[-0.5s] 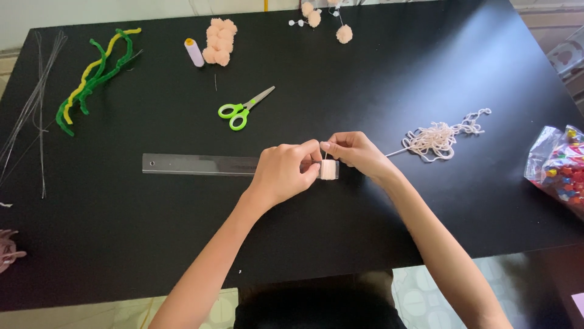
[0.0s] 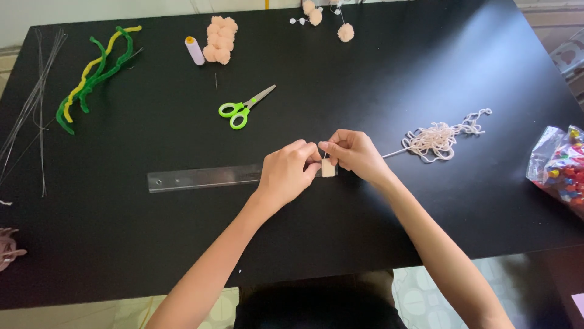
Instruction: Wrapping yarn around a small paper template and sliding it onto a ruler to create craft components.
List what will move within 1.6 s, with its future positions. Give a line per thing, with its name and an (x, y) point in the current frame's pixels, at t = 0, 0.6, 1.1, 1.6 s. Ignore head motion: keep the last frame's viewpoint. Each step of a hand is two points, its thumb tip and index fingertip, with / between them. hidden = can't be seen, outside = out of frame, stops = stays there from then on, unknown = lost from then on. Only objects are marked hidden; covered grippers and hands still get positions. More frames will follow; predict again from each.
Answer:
green-handled scissors: (245, 108) (245, 108) (257, 123) (280, 167)
clear ruler wrapped with peach yarn: (243, 175) (254, 180) stops
left hand: (315, 165)/(316, 166) (262, 123)/(261, 119) (237, 135)/(241, 133) (260, 186)/(247, 177)

